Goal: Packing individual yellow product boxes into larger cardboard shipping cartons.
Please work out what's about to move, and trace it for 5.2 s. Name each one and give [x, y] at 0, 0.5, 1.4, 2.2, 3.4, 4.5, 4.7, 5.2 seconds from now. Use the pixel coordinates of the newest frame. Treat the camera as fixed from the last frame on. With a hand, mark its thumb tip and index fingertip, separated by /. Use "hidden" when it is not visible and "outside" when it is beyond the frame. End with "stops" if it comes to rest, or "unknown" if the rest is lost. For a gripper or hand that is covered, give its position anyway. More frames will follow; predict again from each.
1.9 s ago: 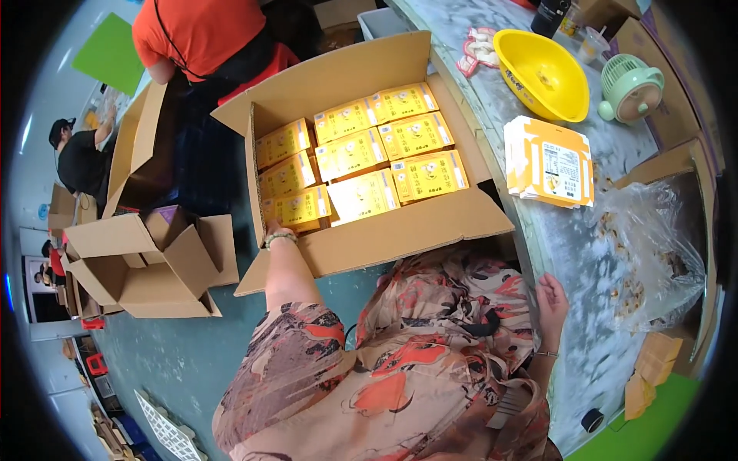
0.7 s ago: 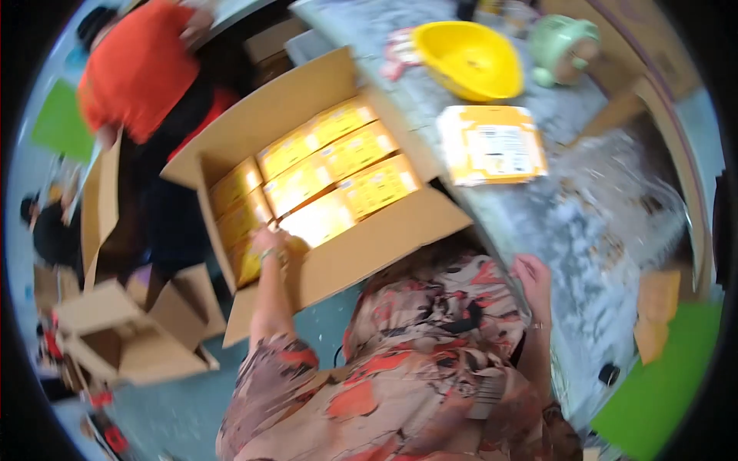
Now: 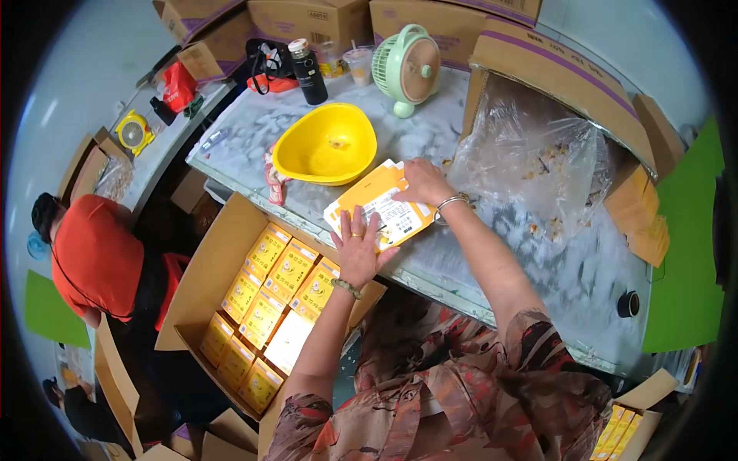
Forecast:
yellow product box: [383, 207] [421, 238] [469, 339] [457, 349] [441, 273] [471, 270] [476, 270] [493, 270]
left hand: [395, 251]/[375, 217] [410, 285]/[394, 249] [449, 322]/[446, 299] [442, 337]/[445, 325] [410, 266]/[415, 266] [444, 264]/[447, 261] [452, 264]/[453, 261] [473, 271]/[469, 267]
right hand: [399, 197]/[407, 173] [454, 233]/[452, 222] [493, 328]/[506, 297] [485, 317]/[482, 305] [551, 292]/[554, 284] [537, 320]/[550, 274] [534, 322]/[546, 275] [521, 316]/[535, 284]

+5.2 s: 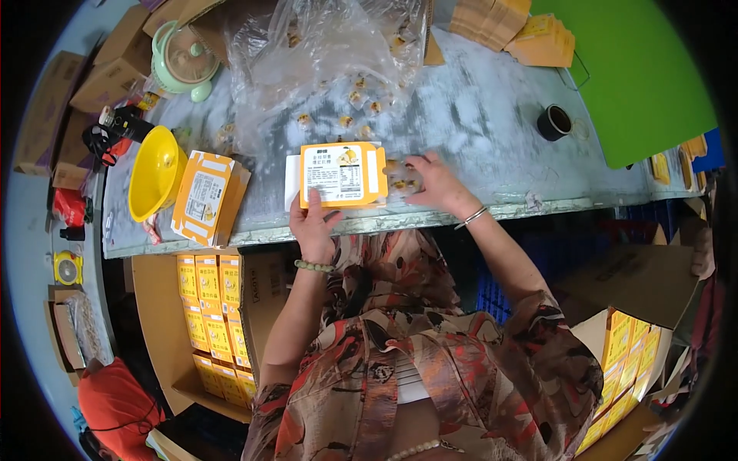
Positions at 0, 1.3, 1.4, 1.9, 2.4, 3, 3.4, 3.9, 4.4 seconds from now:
yellow product box: [339, 175] [270, 220] [274, 221] [274, 223] [272, 230] [299, 183] [322, 169] [345, 228] [339, 282]
bunch of wrapped candies: hidden hidden hidden [349, 143] [338, 172] [374, 174] hidden hidden hidden
left hand: [312, 191]/[313, 188] [246, 252]/[258, 234] [247, 253]/[258, 236] [246, 256]/[255, 239] [246, 264]/[255, 249] [272, 200]/[277, 195] [294, 192]/[300, 185] [313, 234]/[287, 193] [311, 278]/[308, 259]
right hand: [411, 202]/[407, 160] [354, 132]/[356, 110] [340, 138]/[341, 113] [381, 116]/[377, 109] [305, 186]/[300, 156] [400, 197]/[395, 146] [360, 181]/[352, 162] [359, 198]/[346, 190] [363, 254]/[351, 241]

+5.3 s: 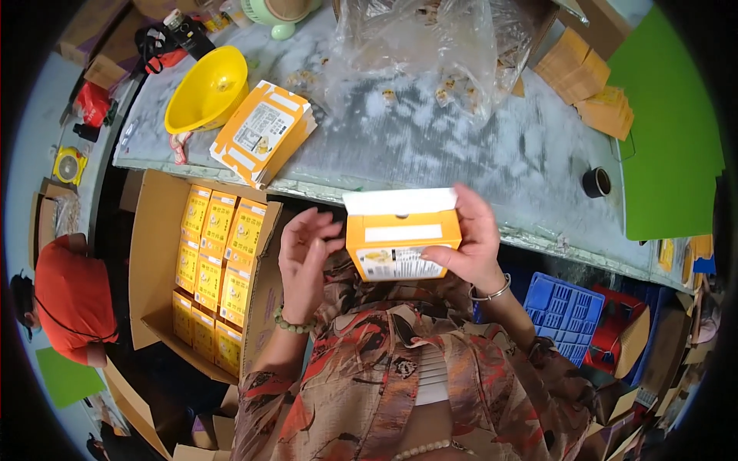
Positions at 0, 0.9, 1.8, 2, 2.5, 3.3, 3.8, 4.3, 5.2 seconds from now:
yellow product box: [401, 239] [186, 244] [188, 214] stops
yellow product box: [262, 130] [262, 130] [262, 130] [269, 134] [264, 133] [382, 263] [379, 252] [387, 266] [346, 201]
left hand: [322, 246]/[314, 216] [189, 260]/[190, 257] [194, 208]/[192, 210] [257, 159]/[232, 148] [264, 161]/[237, 146] [379, 268]/[368, 235] [345, 222]/[355, 220] [367, 261]/[368, 248] [309, 198]/[312, 191]
right hand: [419, 267]/[444, 189] [367, 220]/[353, 198] [300, 99]/[298, 93] [284, 102]/[284, 89] [279, 105]/[279, 82] [406, 250]/[398, 236] [406, 226]/[401, 205] [411, 248]/[409, 239] [411, 161]/[407, 136]

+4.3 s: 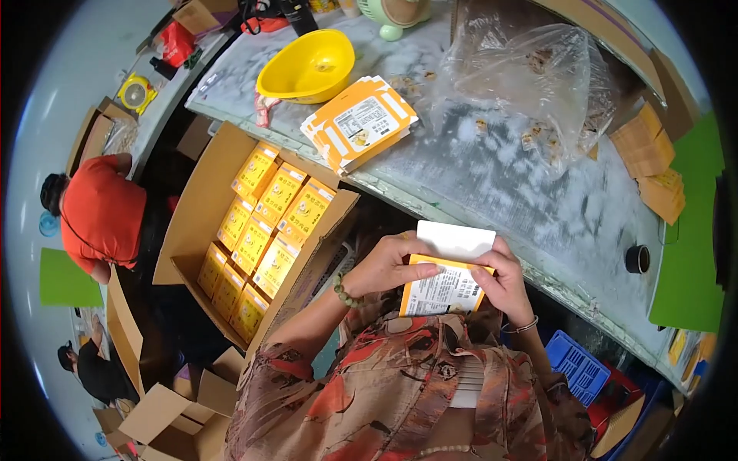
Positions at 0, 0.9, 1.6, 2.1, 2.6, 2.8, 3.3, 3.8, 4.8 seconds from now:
yellow product box: [445, 280] [416, 210] [412, 194] [411, 190] [408, 186] [423, 180] [461, 187] [420, 177] [413, 197]
bunch of wrapped candies: hidden [512, 163] [501, 192] [502, 209] [502, 209] [501, 208] hidden hidden hidden
left hand: [432, 270]/[435, 258] [387, 197]/[391, 191] [381, 186]/[387, 184] [379, 184]/[386, 180] [378, 183]/[384, 180] [396, 179]/[398, 176] [437, 193]/[438, 187] [388, 191]/[403, 186] [386, 203]/[390, 199]
right hand: [473, 269]/[473, 261] [486, 190]/[488, 167] [509, 202]/[512, 182] [548, 211]/[552, 197] [530, 198]/[528, 180] [521, 213]/[528, 195] [522, 201]/[519, 184] [485, 167]/[503, 146] [484, 122]/[491, 119]

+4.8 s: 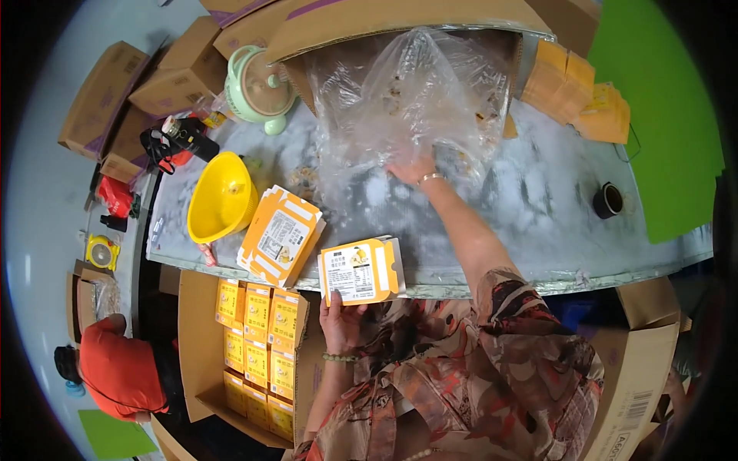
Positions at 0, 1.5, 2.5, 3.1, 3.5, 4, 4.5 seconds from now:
yellow product box: [360, 271] [351, 269] [376, 239] [389, 296] [402, 339] [408, 355] [372, 330]
left hand: [333, 295]/[337, 288] [321, 296]/[329, 288] [370, 273]/[367, 257] [371, 320]/[334, 283] [367, 336]/[371, 322] [381, 362]/[383, 346] [326, 315]/[362, 312]
right hand: [393, 163]/[399, 155] [420, 164]/[413, 154] [409, 233]/[401, 214] [434, 273]/[432, 238] [420, 326]/[408, 306] [422, 355]/[414, 336] [389, 357]/[368, 307]

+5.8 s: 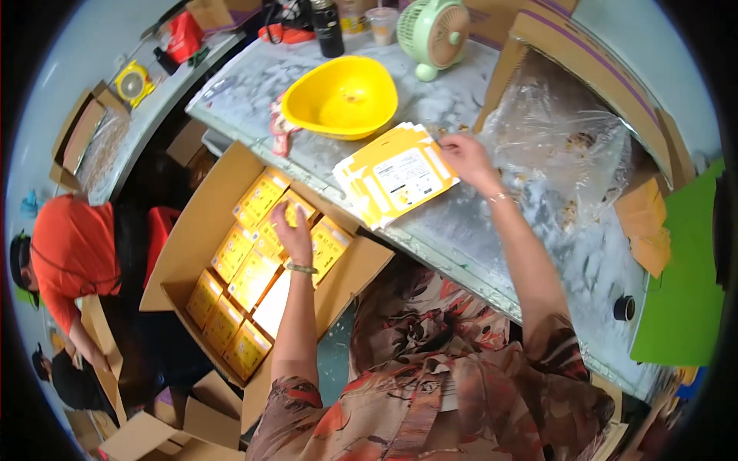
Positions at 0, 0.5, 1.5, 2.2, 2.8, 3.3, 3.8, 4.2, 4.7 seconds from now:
yellow product box: [400, 174] [399, 173] [459, 332] [457, 322] [450, 326] [433, 291] [433, 278] [426, 278] [429, 259]
bunch of wrapped candies: hidden hidden hidden hidden hidden [516, 187] [534, 213] stops
left hand: [305, 213]/[286, 207] [394, 200]/[373, 175] [466, 327]/[468, 299] [446, 294]/[449, 284] [444, 315]/[447, 306] [419, 281]/[418, 270] [419, 274]/[419, 261] [414, 272]/[413, 261] [412, 256]/[416, 252]
right hand: [445, 157]/[446, 148] [420, 159]/[429, 140] [493, 338]/[487, 332] [491, 312]/[491, 290] [498, 288]/[497, 271] [487, 187]/[492, 182] [498, 173]/[508, 160] [495, 205]/[497, 187] [551, 268]/[557, 256]

